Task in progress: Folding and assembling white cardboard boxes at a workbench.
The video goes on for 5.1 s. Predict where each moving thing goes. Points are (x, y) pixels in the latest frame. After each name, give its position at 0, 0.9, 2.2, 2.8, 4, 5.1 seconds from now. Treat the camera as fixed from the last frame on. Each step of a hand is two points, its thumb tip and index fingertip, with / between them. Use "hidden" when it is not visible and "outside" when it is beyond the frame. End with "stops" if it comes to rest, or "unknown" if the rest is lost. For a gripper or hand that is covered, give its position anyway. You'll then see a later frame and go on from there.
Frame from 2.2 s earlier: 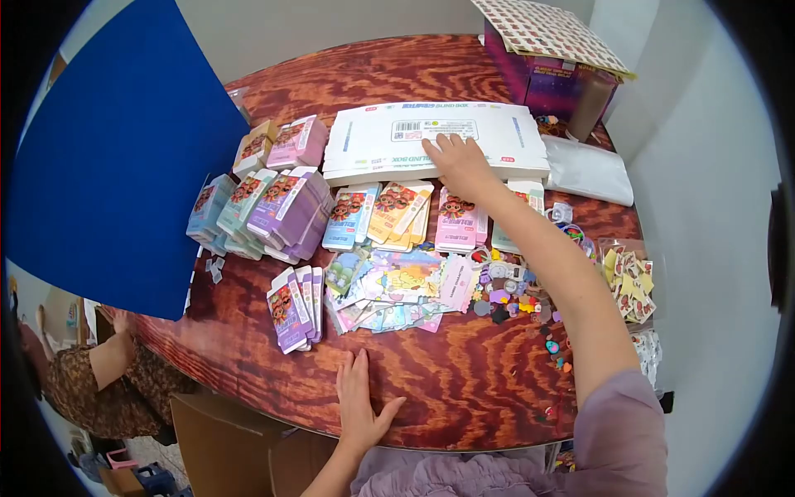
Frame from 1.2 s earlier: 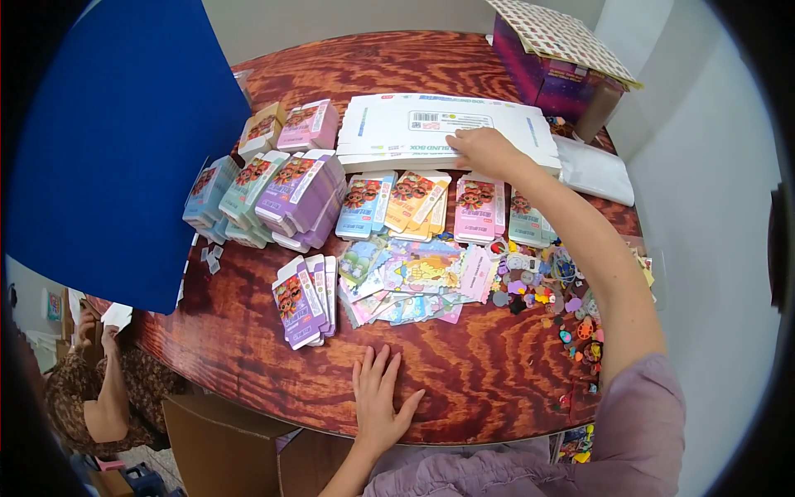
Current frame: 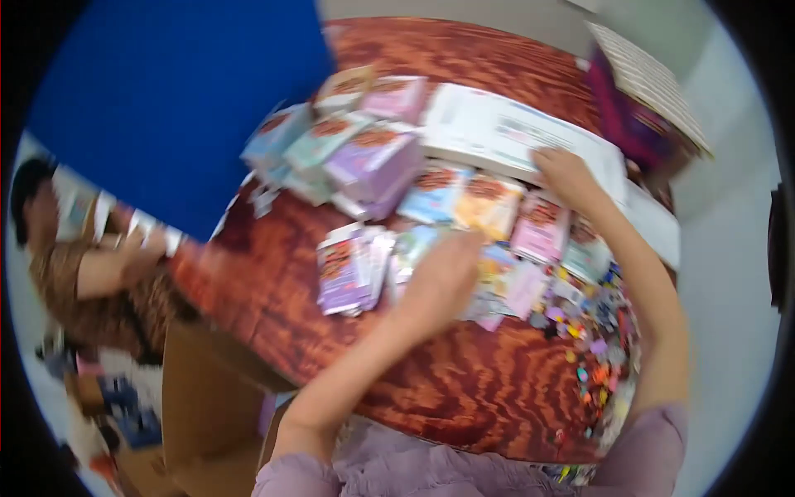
stack of flat white cardboard blanks: (522, 134) (542, 142) (506, 441) (472, 409) (485, 347) (466, 386)
left hand: (472, 274)/(479, 239) (503, 164)/(519, 150) (364, 389)/(357, 380) (288, 344)/(290, 297) (315, 270)/(323, 277) (356, 303)/(337, 287)
right hand: (542, 177)/(535, 156) (556, 180)/(551, 168) (537, 429)/(534, 418) (517, 409)/(513, 397) (607, 357)/(623, 329) (543, 400)/(572, 370)

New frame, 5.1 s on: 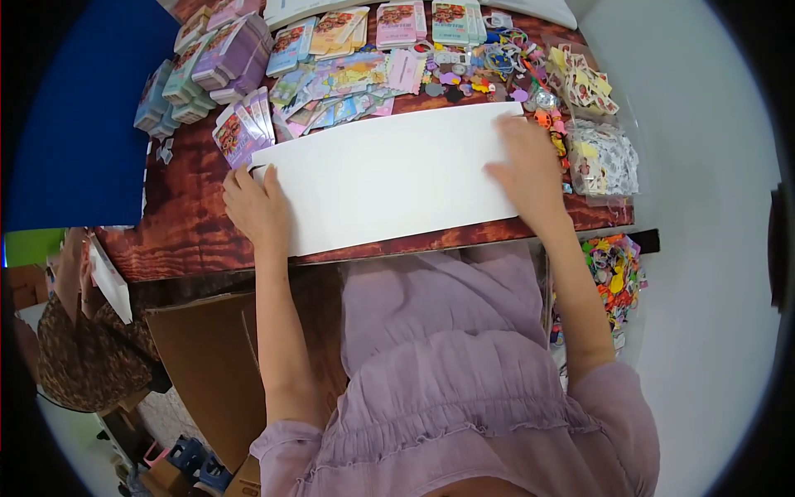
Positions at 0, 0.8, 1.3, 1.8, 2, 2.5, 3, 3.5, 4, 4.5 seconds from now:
stack of flat white cardboard blanks: (391, 178) (407, 222) stops
white cardboard box blank: hidden hidden hidden (403, 162) (397, 163) (387, 164) (386, 169) (394, 166) (400, 161) (401, 163)
left hand: (265, 171)/(245, 170) (406, 235)/(411, 211) (406, 228)/(412, 211) (385, 217)/(377, 208) (362, 226)/(352, 219) (375, 201)/(369, 171) (331, 212)/(323, 164) unknown
right hand: (490, 169)/(498, 123) (474, 222)/(459, 195) (465, 227)/(460, 213) (450, 195)/(455, 189) (450, 198)/(457, 192) (406, 171)/(387, 144) (414, 169)/(398, 143) (415, 166)/(400, 137) (444, 135)/(438, 94) (443, 139)/(436, 104)

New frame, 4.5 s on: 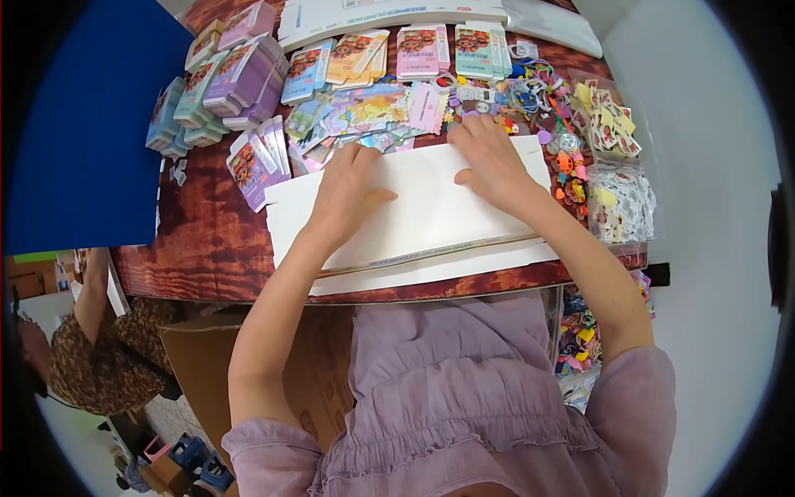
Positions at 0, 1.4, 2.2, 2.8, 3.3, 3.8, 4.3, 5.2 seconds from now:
white cardboard box blank: (416, 205) (411, 239) (416, 253) (417, 238) (415, 239) (416, 233) (414, 248) (430, 242)
left hand: (387, 196)/(377, 160) (373, 224)/(387, 207) (345, 236)/(356, 221) (376, 218)/(364, 191) (374, 218)/(357, 196) (374, 194)/(367, 194) (372, 232)/(377, 218) (420, 263)/(408, 199)
right hand: (460, 179)/(454, 144) (472, 196)/(467, 190) (493, 195)/(469, 185) (473, 182)/(462, 165) (458, 184)/(445, 161) (456, 177)/(456, 164) (461, 202)/(460, 197) (477, 245)/(455, 194)

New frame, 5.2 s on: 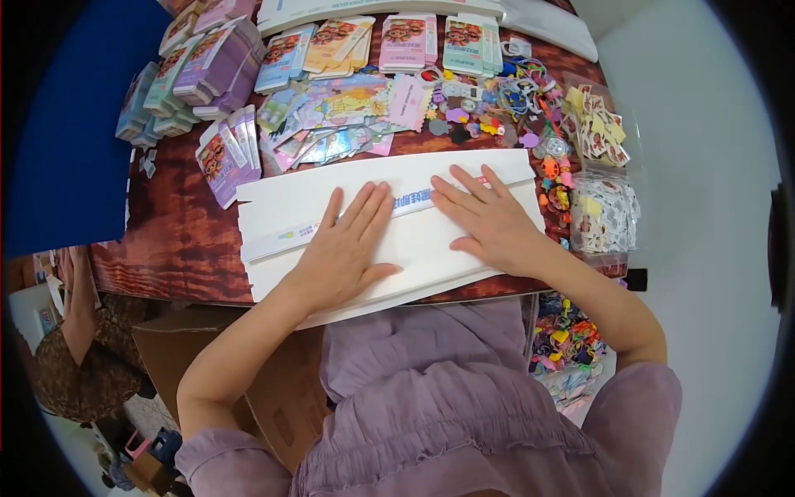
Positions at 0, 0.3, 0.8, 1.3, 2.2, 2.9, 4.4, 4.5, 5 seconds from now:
white cardboard box blank: (407, 245) (406, 243) (400, 246) (394, 250) (378, 243) (435, 217) (435, 222) (439, 225) (448, 220)
right hand: (456, 248)/(436, 195) (463, 243)/(448, 187) (491, 240)/(481, 179) (436, 249)/(424, 181) (479, 233)/(473, 222) (494, 305)/(486, 294) (499, 320)/(492, 315) (501, 320)/(495, 315) (499, 312)/(489, 308)

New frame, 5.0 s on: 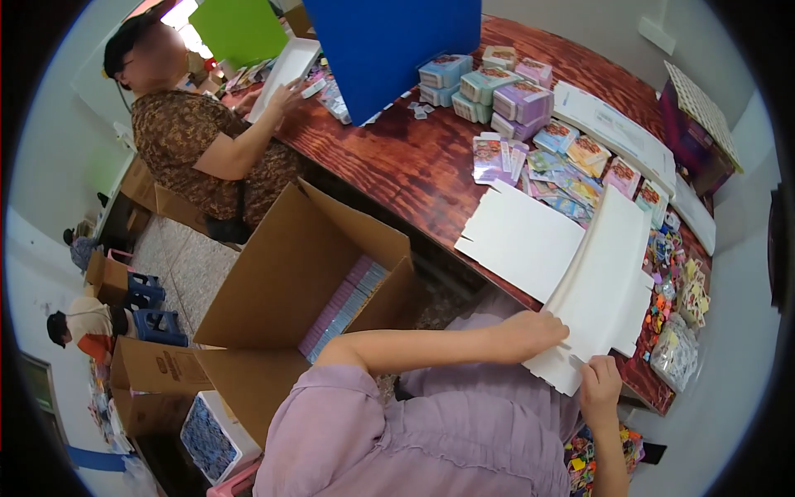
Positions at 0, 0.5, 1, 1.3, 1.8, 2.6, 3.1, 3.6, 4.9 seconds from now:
left hand: (549, 343)/(554, 337) (531, 332)/(535, 327) (516, 350)/(542, 339) (510, 346)/(540, 337) (523, 351)/(538, 344) (533, 324)/(537, 320) (516, 337)/(545, 329) (526, 340)/(547, 326) (536, 344)/(544, 329)
right hand: (585, 378)/(584, 366) (558, 393)/(566, 367) (569, 380)/(574, 368) (560, 384)/(567, 366) (565, 375)/(569, 363) (553, 356)/(564, 341) (566, 364)/(584, 342) (556, 366)/(568, 340) (566, 354)/(573, 346)

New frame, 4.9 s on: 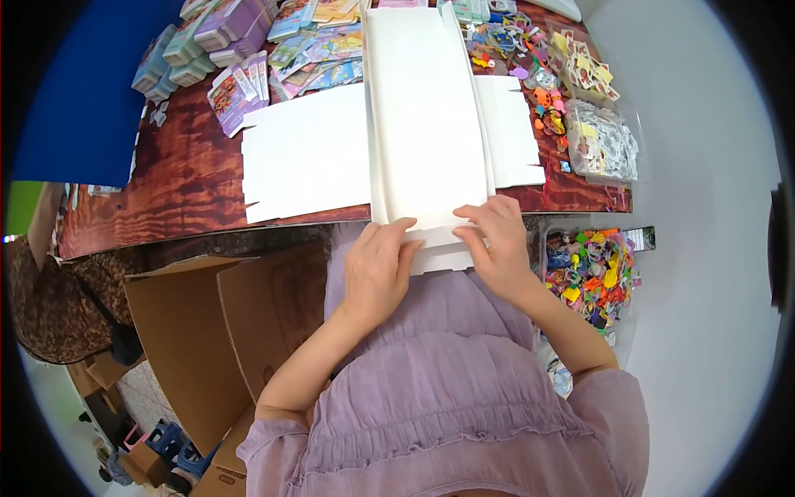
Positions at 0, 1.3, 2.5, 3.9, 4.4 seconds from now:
white cardboard box blank: (426, 122) (402, 107) (382, 88) (387, 71) (411, 124)
left hand: (414, 245)/(409, 225) (353, 209)/(381, 206) (320, 191)/(345, 208) (324, 173)/(348, 189) (204, 142)/(239, 111)
right hand: (459, 230)/(461, 217) (425, 252)/(408, 242) (424, 218)/(407, 205) (415, 210)/(409, 193) (530, 110)/(525, 104)

